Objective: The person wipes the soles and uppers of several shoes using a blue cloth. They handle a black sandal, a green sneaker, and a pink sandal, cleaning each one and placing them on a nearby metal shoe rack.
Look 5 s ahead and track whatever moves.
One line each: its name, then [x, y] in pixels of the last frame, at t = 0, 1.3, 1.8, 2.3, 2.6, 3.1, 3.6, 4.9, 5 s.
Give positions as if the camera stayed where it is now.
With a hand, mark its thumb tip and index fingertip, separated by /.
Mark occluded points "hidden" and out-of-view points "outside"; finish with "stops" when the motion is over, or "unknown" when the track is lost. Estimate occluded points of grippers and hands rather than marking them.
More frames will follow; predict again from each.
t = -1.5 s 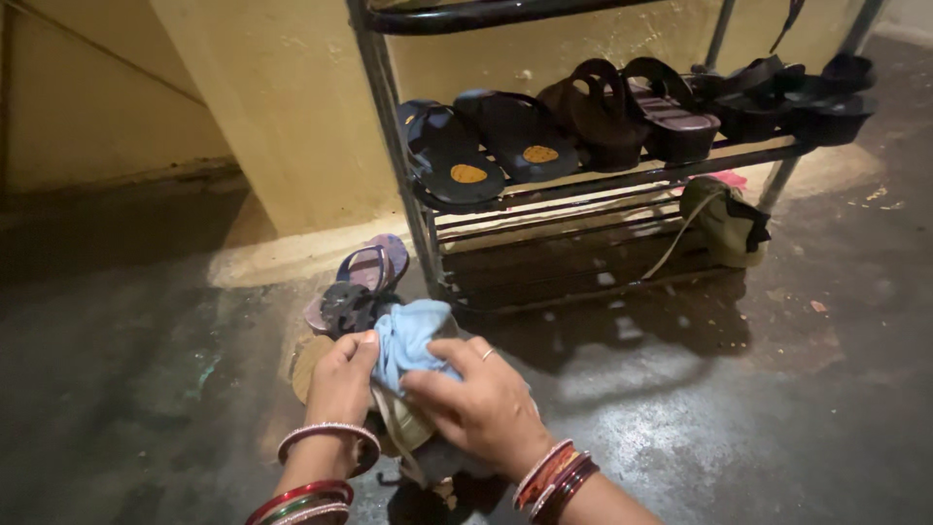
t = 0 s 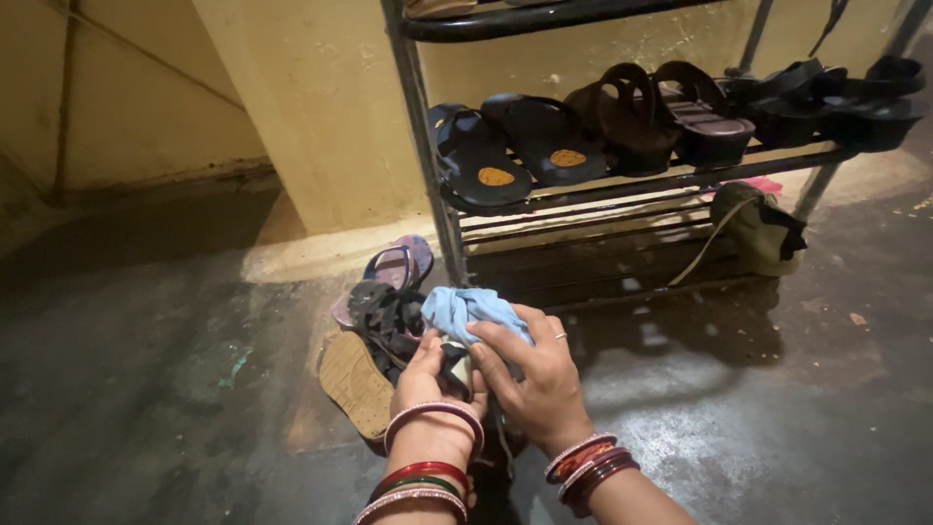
green sneaker with white laces: [464, 382] [463, 347] [454, 340] [458, 343] [477, 344] [450, 344] [466, 349] [476, 380] [478, 379]
light blue cloth: [474, 315] [487, 321] [484, 315] [490, 304] [529, 343] [487, 318] [531, 384] [556, 388] [569, 390]
left hand: [449, 353]/[449, 336] [434, 347]/[437, 313] [420, 323]/[432, 311] [461, 324]/[462, 334] [482, 327]/[458, 341] [443, 328]/[394, 324] [469, 321]/[417, 317] [412, 349]/[412, 361] [417, 346]/[418, 359]
right hand: [476, 350]/[474, 325] [502, 361]/[507, 340] [516, 370]/[503, 333] [518, 355]/[504, 336] [550, 376]/[535, 378] [522, 357]/[497, 308] [558, 379]/[536, 341] [558, 387]/[536, 376] [572, 386]/[554, 369]

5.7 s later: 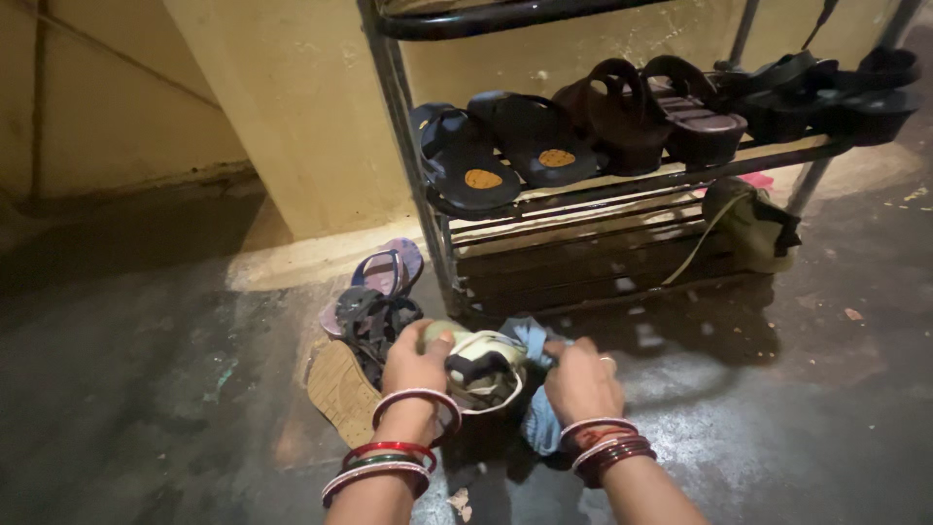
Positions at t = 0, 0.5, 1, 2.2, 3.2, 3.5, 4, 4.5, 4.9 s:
green sneaker with white laces: [478, 369] [522, 355] [532, 353] [593, 358] [582, 343] [596, 322] [671, 294] [799, 277] [791, 285]
light blue cloth: [536, 386] [563, 381] [574, 378] [600, 432] [630, 393] stops
left hand: [449, 332]/[434, 320] [502, 335]/[521, 307] [534, 347]/[523, 284] [570, 370]/[619, 330] [558, 320]/[510, 282] [634, 346]/[537, 259] [698, 339]/[654, 268] [771, 317]/[746, 231] [732, 310]/[707, 234]
right hand: [564, 371]/[549, 348] [548, 320]/[542, 304] [565, 323]/[562, 308] [600, 299]/[581, 324] [617, 302]/[576, 309] [637, 286]/[590, 291] [706, 259]/[662, 301] [791, 251]/[740, 277] [801, 276]/[767, 289]

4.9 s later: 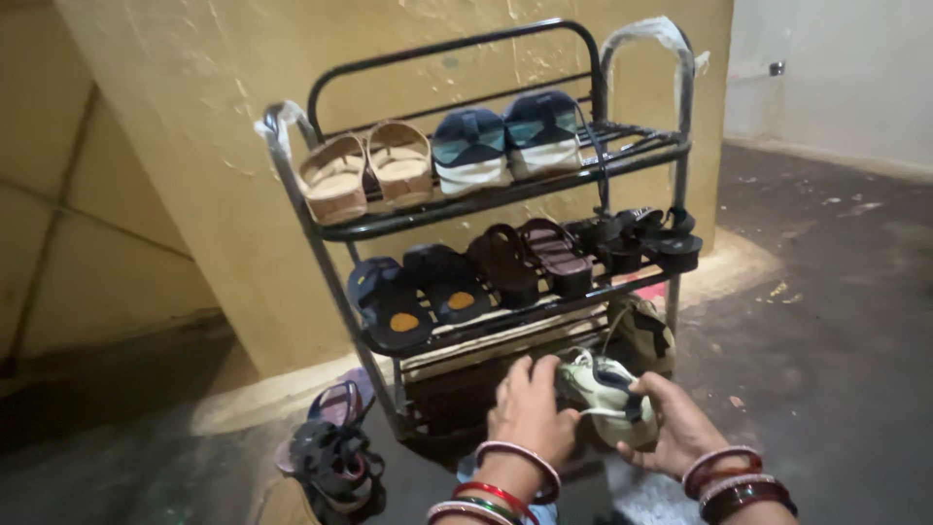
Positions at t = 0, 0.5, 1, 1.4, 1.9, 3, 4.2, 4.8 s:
green sneaker with white laces: [605, 397] [611, 373] [614, 363] [602, 354] [605, 346] [605, 370] stops
left hand: [574, 420]/[551, 360] [545, 419]/[533, 367] [531, 403]/[522, 360] [524, 399]/[519, 359] [514, 397]/[511, 361] [558, 339]/[541, 287] [583, 281]/[526, 122] [845, 347]/[906, 118]
right hand: [634, 382]/[621, 394] [639, 367]/[631, 371] [641, 358]/[639, 364] [626, 347]/[623, 356] [616, 367]/[614, 363] [654, 263]/[686, 244] [605, 243]/[631, 98] [890, 202]/outside

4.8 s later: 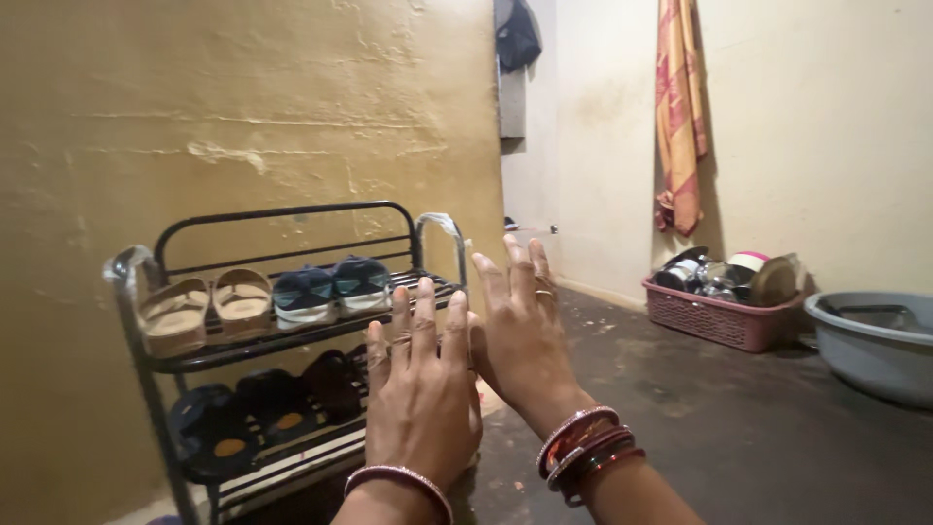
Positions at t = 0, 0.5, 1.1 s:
left hand: [457, 373]/[456, 289] [492, 350]/[487, 277] [409, 341]/[382, 273]
right hand: [473, 316]/[485, 256] [507, 302]/[520, 243] [411, 321]/[419, 251]

